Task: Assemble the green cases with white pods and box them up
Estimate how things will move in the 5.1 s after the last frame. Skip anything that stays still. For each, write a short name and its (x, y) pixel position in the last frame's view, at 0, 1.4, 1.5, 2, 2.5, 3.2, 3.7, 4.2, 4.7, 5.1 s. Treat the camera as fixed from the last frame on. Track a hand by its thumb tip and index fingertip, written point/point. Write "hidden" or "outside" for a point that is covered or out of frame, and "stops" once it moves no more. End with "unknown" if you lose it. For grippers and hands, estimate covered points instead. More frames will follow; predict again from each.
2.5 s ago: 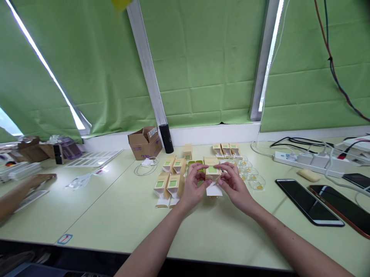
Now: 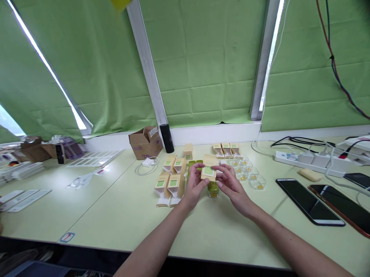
small tan carton with green label: (209, 169) (212, 169) (211, 169) (212, 168) (212, 158) (205, 162) (202, 165) (198, 166) (206, 180) (209, 185)
green case with yellow ring: (213, 189) (213, 189) (213, 189) (213, 189) (213, 189) (213, 189) (213, 190) (213, 189) (221, 188) (222, 188)
left hand: (210, 179)/(203, 167) (213, 180)/(206, 169) (213, 180)/(206, 170) (211, 179)/(206, 171) (211, 181)/(206, 164) (204, 173)/(196, 159) (202, 170)/(193, 160) (198, 170)/(192, 161) (202, 184)/(200, 170) (205, 190)/(204, 173)
right hand: (218, 180)/(212, 169) (218, 178)/(214, 169) (218, 178)/(214, 169) (218, 178)/(214, 171) (218, 180)/(213, 168) (212, 197)/(203, 180) (213, 195)/(211, 185) (214, 193)/(210, 175) (225, 194)/(218, 183) (223, 194)/(218, 182)

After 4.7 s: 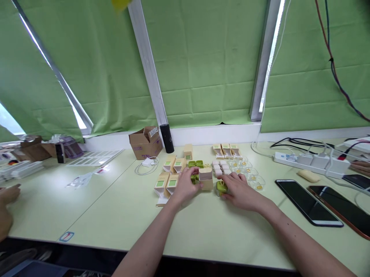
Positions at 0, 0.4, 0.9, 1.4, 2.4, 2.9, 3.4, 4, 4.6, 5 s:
small tan carton with green label: (206, 180) (209, 185) (209, 185) (207, 184) (213, 189) (213, 190) stops
green case with yellow ring: (221, 188) (222, 188) (221, 188) (225, 177) (222, 169) (223, 170) (221, 173) (217, 177) (214, 181) (212, 183)
left hand: (201, 185)/(200, 170) (205, 190)/(204, 173) (204, 181)/(207, 181) (204, 177)/(208, 177) (210, 178)/(212, 169) (202, 185)/(209, 167) stops
right hand: (225, 194)/(217, 183) (222, 195)/(218, 182) (223, 193)/(219, 185) (224, 182)/(221, 176) (224, 172)/(221, 162) (223, 172)/(222, 165) (220, 176)/(219, 167) (217, 180)/(218, 173) (215, 183)/(214, 180) (215, 178)/(213, 181)

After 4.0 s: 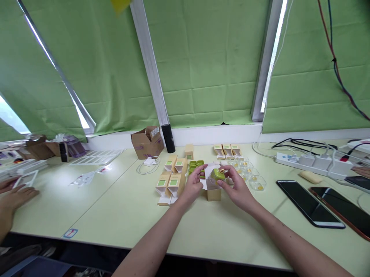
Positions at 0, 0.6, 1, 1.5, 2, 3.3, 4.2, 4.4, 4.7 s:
green case with yellow ring: (219, 177) (215, 181) (213, 183) stops
left hand: (202, 188)/(208, 165) (202, 187)/(207, 165) (203, 187)/(208, 165) (203, 187)/(209, 165) (203, 186)/(209, 165) (203, 182)/(206, 164) (212, 183)/(209, 167) stops
right hand: (219, 180)/(219, 173) (216, 183)/(215, 180) (216, 178)/(214, 181) (214, 180)/(212, 184) (216, 177)/(211, 180) (219, 173)/(221, 173) (218, 175)/(220, 174) stops

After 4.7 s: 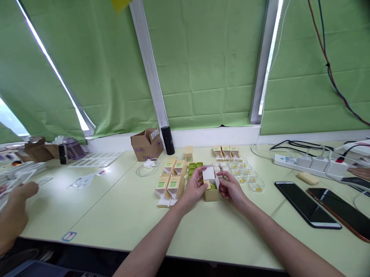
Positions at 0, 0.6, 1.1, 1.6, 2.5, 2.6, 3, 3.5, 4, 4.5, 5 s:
left hand: (210, 186)/(207, 169) (210, 186)/(207, 170) (210, 186)/(207, 170) (210, 186)/(202, 172) (209, 186)/(205, 178) (209, 186)/(205, 179) (207, 186)/(206, 182) (203, 185)/(205, 182) (207, 190)/(208, 186) (206, 189)/(207, 187) (206, 190)/(206, 189)
right hand: (217, 179)/(218, 176) (212, 182)/(217, 178) (213, 183)/(216, 179) (213, 183)/(216, 179) (213, 184)/(216, 179) (213, 184)/(216, 179) (219, 177)/(217, 176) (215, 184)/(216, 182) (216, 186)/(217, 184) (216, 187)/(217, 186) (215, 186)/(217, 188)

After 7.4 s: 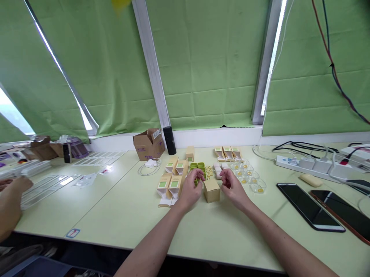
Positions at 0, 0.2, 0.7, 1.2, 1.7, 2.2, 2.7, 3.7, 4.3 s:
small tan carton with green label: (212, 191) (212, 191) (212, 191) (211, 193) (211, 191) (212, 190) (212, 190) (213, 191) (203, 147)
left hand: (201, 181)/(204, 176) (200, 181)/(203, 176) (202, 181)/(203, 177) (198, 182)/(202, 177) (200, 182)/(202, 178) (201, 183)/(203, 178) (196, 177)/(198, 174) (209, 192)/(217, 182) (201, 149)/(205, 140)
right hand: (222, 187)/(221, 178) (220, 184)/(221, 178) (221, 180)/(225, 175) (220, 195)/(215, 176) (219, 186)/(217, 174) (222, 186)/(220, 172) (223, 185)/(223, 171) (225, 185)/(223, 173) (222, 190)/(219, 178)

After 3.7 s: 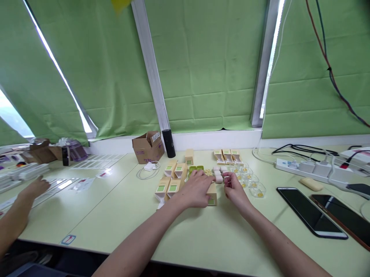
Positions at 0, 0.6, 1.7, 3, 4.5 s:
small tan carton with green label: (212, 195) (202, 151) (197, 154) stops
left hand: (208, 197)/(217, 187) (200, 152)/(204, 143) (207, 167)/(205, 162) (212, 162)/(207, 154) (209, 154)/(207, 151)
right hand: (225, 190)/(223, 177) (222, 194)/(218, 182) (222, 195)/(217, 181) (220, 194)/(217, 180) (217, 193)/(215, 187)

